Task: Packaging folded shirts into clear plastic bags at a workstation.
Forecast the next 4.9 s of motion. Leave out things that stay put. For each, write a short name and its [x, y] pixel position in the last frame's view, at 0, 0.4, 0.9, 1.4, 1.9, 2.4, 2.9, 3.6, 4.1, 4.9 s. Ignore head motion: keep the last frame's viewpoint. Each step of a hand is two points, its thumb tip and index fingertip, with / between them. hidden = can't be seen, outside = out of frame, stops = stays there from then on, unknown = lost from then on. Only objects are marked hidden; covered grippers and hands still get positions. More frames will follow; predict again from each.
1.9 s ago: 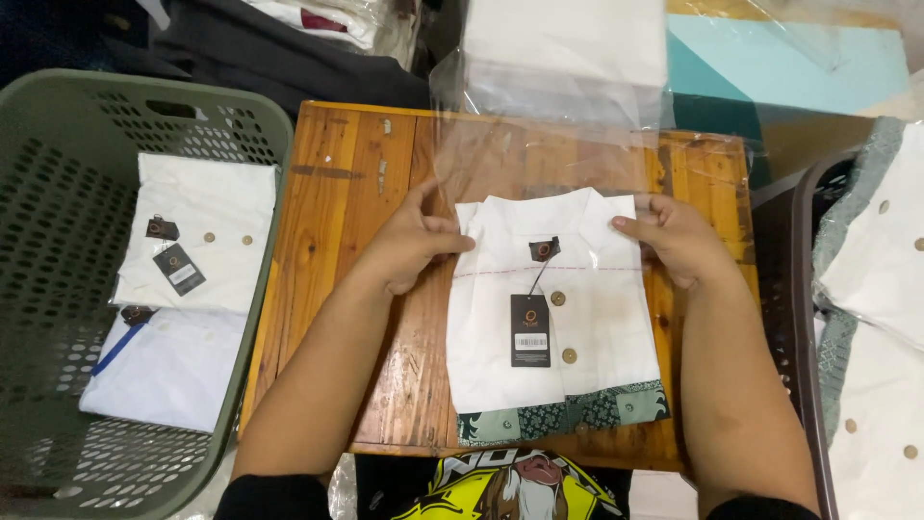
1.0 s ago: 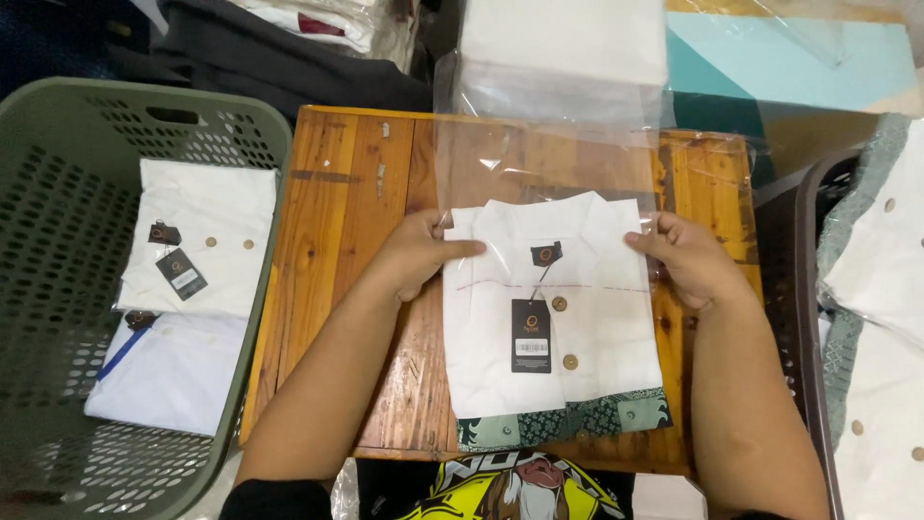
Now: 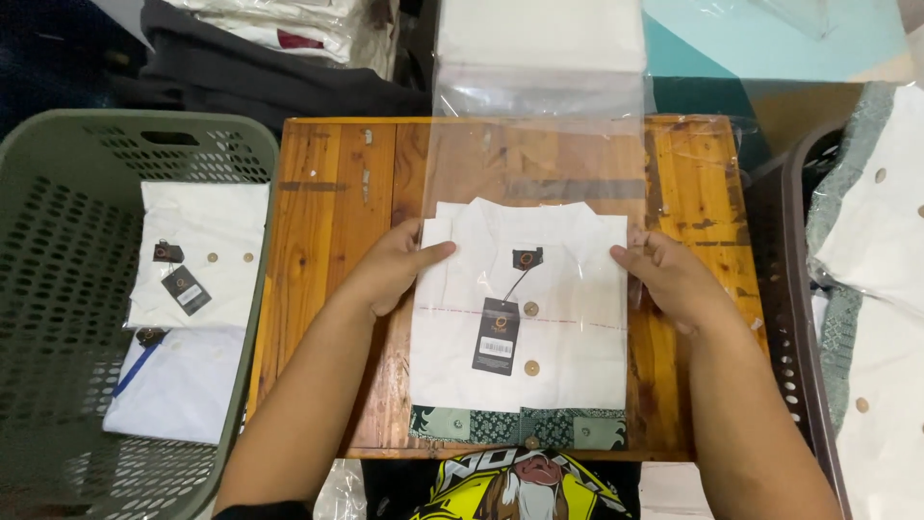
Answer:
folded white shirt with green patterned trim: [521, 325] [523, 323] [521, 337] [520, 340] [522, 346] [517, 274] [509, 273] [506, 280] [507, 278] [488, 224]
clear plastic bag: [533, 202] [534, 203] [530, 239] [524, 281] [523, 314] [520, 246] [511, 246] [511, 242] [508, 242] [497, 225]
left hand: [456, 247]/[445, 228] [459, 258]/[467, 239] [453, 285]/[466, 264] [444, 340]/[459, 318] [443, 376]/[459, 350] [453, 303]/[453, 274] [451, 395]/[422, 291] [441, 336]/[427, 301] [452, 342]/[438, 296] [448, 344]/[436, 302]
right hand: [618, 249]/[618, 256] [610, 246]/[599, 234] [608, 270]/[588, 248] [607, 320]/[585, 300] [605, 363]/[588, 330] [585, 285]/[582, 256] [572, 379]/[609, 281] [463, 415]/[456, 359] [459, 373]/[462, 310] [451, 316]/[446, 265]

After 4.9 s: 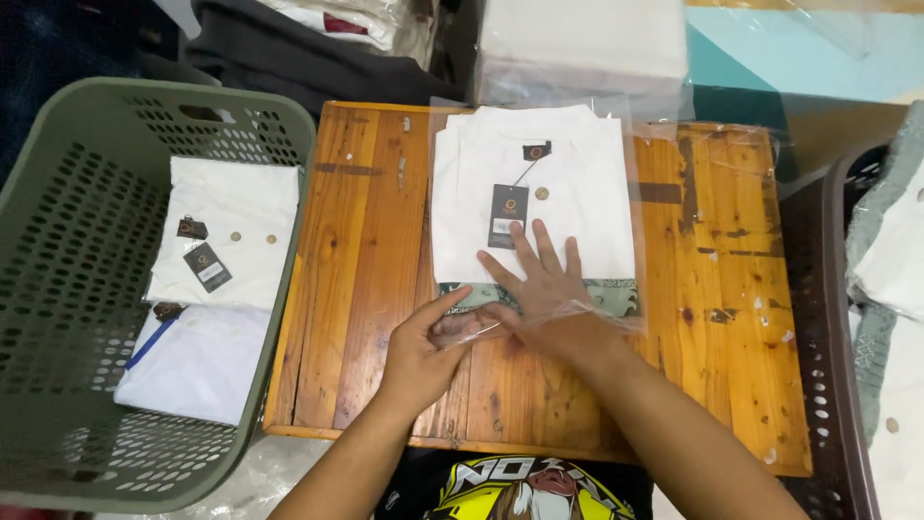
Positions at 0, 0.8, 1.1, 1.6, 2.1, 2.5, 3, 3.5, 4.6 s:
folded white shirt with green patterned trim: [533, 212] [529, 197] [530, 194] [528, 195] [530, 194] [531, 194] [532, 191] [535, 223] [534, 225]
clear plastic bag: [536, 217] [534, 213] [532, 214] [531, 214] [532, 219] [532, 223] [536, 222] [540, 249] [541, 252]
left hand: [478, 333]/[467, 290] [463, 333]/[462, 292] [462, 334]/[464, 295] [458, 334]/[464, 295] [455, 336]/[448, 285] [436, 253]/[431, 253] [434, 235]/[434, 241] [430, 245]/[420, 235] [427, 274]/[437, 253]
right hand: [482, 306]/[478, 255] [490, 300]/[488, 248] [493, 292]/[486, 241] [499, 299]/[488, 248] [529, 379]/[516, 320] [689, 233]/[684, 259] [647, 227]/[639, 244] [650, 243]/[652, 269] [638, 270]/[645, 283]

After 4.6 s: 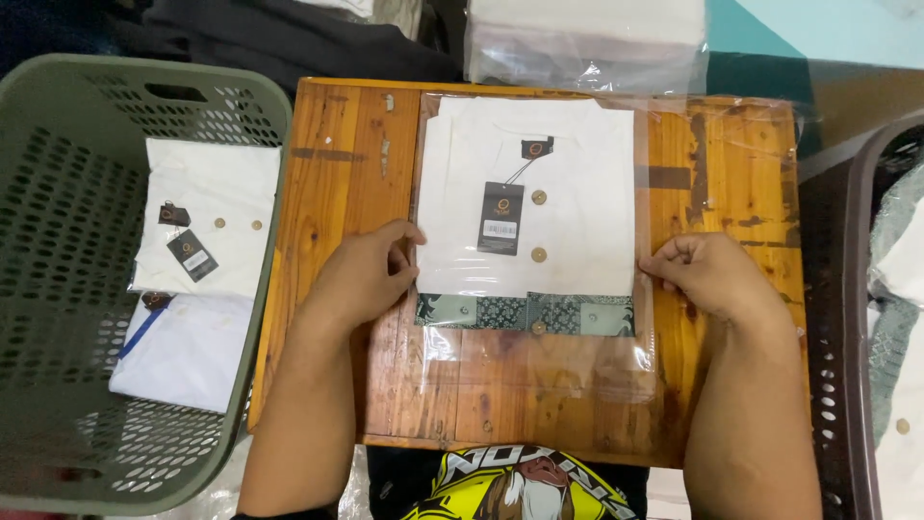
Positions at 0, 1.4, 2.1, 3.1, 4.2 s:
clear plastic bag: [534, 246] [534, 243] [526, 238] [525, 241] [527, 218]
left hand: [411, 271]/[422, 248] [489, 246]/[475, 188] [519, 276]/[500, 205] [401, 264]/[418, 262] [404, 330]/[434, 246]
right hand: [639, 263]/[647, 277] [615, 211]/[642, 181] [524, 170]/[544, 115] [652, 250]/[619, 218] [659, 270]/[646, 271]

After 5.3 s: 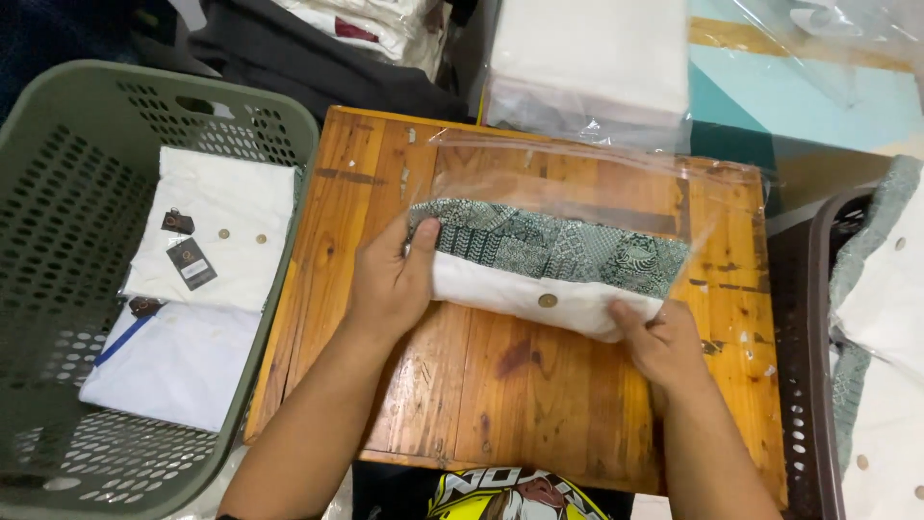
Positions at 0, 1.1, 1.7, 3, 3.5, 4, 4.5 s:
folded white shirt with green patterned trim: [546, 269] [527, 313] [530, 316] [538, 315] [536, 318] [531, 323] [527, 319]
clear plastic bag: [556, 238] [527, 291] [526, 296] stops
left hand: [428, 222]/[440, 241] [447, 211]/[421, 188] [555, 203]/[546, 178] [560, 194]/[558, 188] [531, 214]/[537, 192] [483, 163]/[473, 141] [434, 172]/[432, 148]
right hand: [615, 310]/[612, 327] [639, 243]/[641, 245] [640, 221]/[638, 218] [637, 224]/[633, 225] [640, 223]/[636, 225] [636, 224]/[633, 226] [623, 216]/[637, 210]

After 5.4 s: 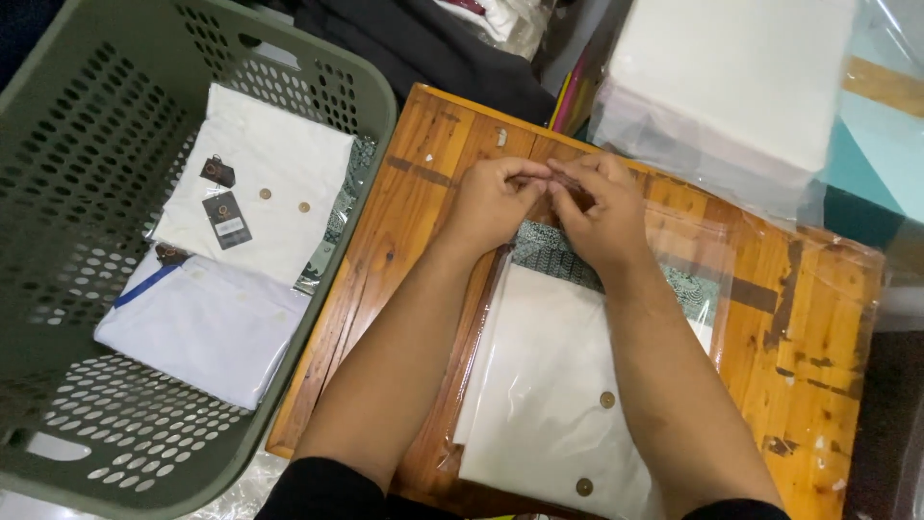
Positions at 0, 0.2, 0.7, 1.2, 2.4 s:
left hand: [541, 185]/[556, 173] [539, 189]/[553, 175] [546, 198]/[557, 178] stops
right hand: [553, 182]/[551, 163] [551, 181]/[552, 164] [556, 180]/[559, 168] [568, 182]/[570, 187] [569, 186]/[567, 186]

